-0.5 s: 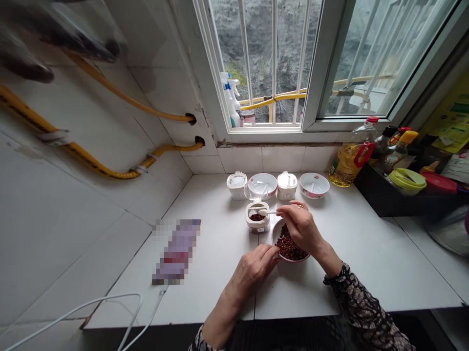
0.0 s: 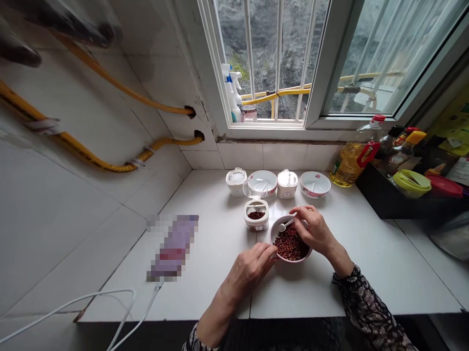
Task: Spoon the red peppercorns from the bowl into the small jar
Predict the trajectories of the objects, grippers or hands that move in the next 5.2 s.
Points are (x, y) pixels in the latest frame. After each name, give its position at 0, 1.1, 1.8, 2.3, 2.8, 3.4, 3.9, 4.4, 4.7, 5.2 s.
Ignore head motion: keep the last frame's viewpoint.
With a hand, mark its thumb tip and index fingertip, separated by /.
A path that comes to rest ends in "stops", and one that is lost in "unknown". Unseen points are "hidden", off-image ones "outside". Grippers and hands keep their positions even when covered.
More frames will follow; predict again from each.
small white plastic spoon: (287, 223) (287, 230) (263, 215) (287, 222) (283, 234) (284, 235) (284, 233) (282, 210) (266, 212) (284, 234)
right hand: (296, 216)/(288, 216) (297, 216)/(292, 222) (281, 219)/(269, 220) (298, 217)/(292, 220) (292, 224)/(286, 230) (294, 223)/(288, 230) (296, 221)/(291, 227) (297, 205)/(291, 207) (284, 216)/(274, 217) (291, 224)/(286, 231)

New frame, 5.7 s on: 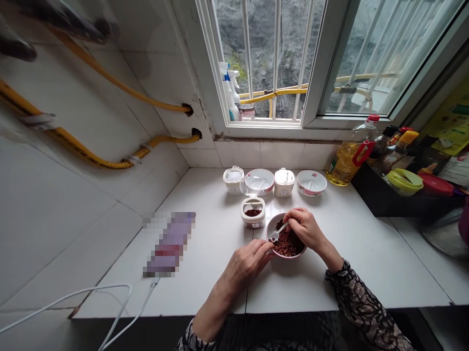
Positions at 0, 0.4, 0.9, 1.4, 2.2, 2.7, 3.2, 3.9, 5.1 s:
small white plastic spoon: (279, 231) (282, 220) (264, 210) (279, 234) (282, 228) (283, 229) (278, 208) (283, 219) (276, 209)
right hand: (290, 219)/(283, 225) (295, 211)/(290, 214) (284, 214)/(272, 214) (288, 224)/(282, 231) (294, 217)/(287, 223) (295, 217)/(289, 222) (293, 204)/(288, 205) (295, 211)/(289, 215) (291, 202)/(286, 205)

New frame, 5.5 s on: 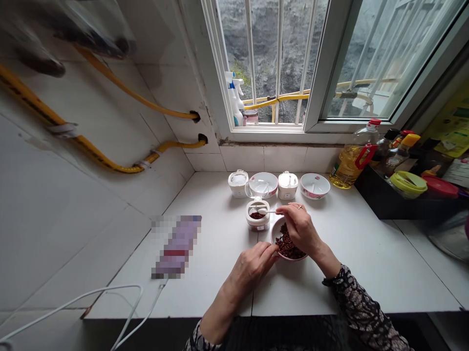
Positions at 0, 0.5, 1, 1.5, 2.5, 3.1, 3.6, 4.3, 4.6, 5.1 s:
small white plastic spoon: (269, 212) (287, 225) (286, 230) (287, 223) (285, 232) (286, 230) (277, 208) (288, 223) (283, 236) (287, 230)
right hand: (285, 213)/(275, 215) (295, 220)/(288, 225) (298, 218)/(291, 224) (300, 212)/(295, 215) (294, 222)/(288, 228) (298, 219)/(292, 222) (291, 207)/(285, 208) (300, 216)/(293, 220) (293, 225)/(287, 232) (298, 218)/(293, 224)

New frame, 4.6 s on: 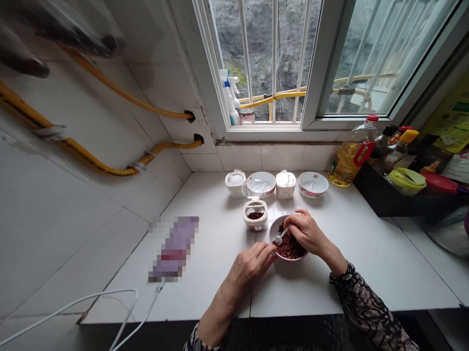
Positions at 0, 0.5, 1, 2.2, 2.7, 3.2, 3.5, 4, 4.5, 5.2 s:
small white plastic spoon: (281, 236) (285, 230) (284, 220) (289, 216) (288, 222) (283, 235) (282, 236) (283, 232) (285, 228) (261, 216)
left hand: (275, 255)/(277, 248) (275, 255)/(277, 249) (275, 255)/(276, 250) (258, 244)/(269, 230) (259, 241)/(264, 238) (258, 241)/(260, 243) (256, 240)/(259, 246) (269, 245)/(273, 247) (274, 253)/(279, 249) (274, 255)/(279, 250)
right hand: (291, 224)/(285, 231) (296, 218)/(291, 224) (297, 211)/(291, 214) (304, 211)/(296, 213) (301, 215)/(293, 218) (290, 225)/(285, 232) (292, 224)/(285, 231) (294, 221)/(288, 227) (297, 219)/(291, 222) (275, 218)/(265, 220)

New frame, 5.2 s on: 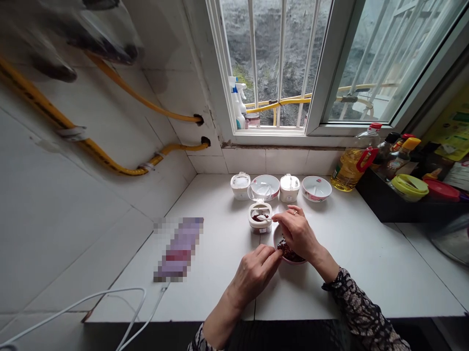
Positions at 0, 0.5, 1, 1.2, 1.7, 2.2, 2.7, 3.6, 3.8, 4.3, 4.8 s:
small white plastic spoon: (267, 218) (290, 234) (288, 238) (290, 234) (283, 214) (283, 211) (285, 239) (288, 243) (290, 236) (290, 219) (273, 213)
right hand: (280, 220)/(270, 223) (298, 225)/(292, 231) (298, 225)/(292, 232) (301, 223)/(294, 227) (298, 208)/(292, 210) (297, 211)/(290, 209) (294, 226)/(288, 233) (297, 227)/(291, 236) (299, 223)/(293, 230) (301, 211)/(296, 214) (288, 217)/(277, 214)

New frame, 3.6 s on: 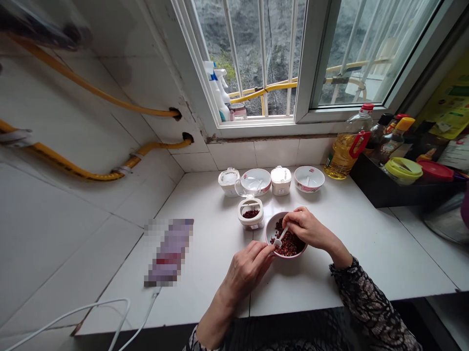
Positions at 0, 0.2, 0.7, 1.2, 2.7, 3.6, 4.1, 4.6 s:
small white plastic spoon: (281, 237) (282, 229) (282, 213) (262, 208) (285, 220) (284, 223) (279, 211) (268, 206)
right hand: (290, 220)/(283, 230) (291, 216)/(286, 224) (292, 203)/(288, 207) (279, 211)/(267, 208) (294, 215)/(289, 221) (297, 213)/(292, 216) (294, 204)/(291, 205) (286, 209)/(278, 211)

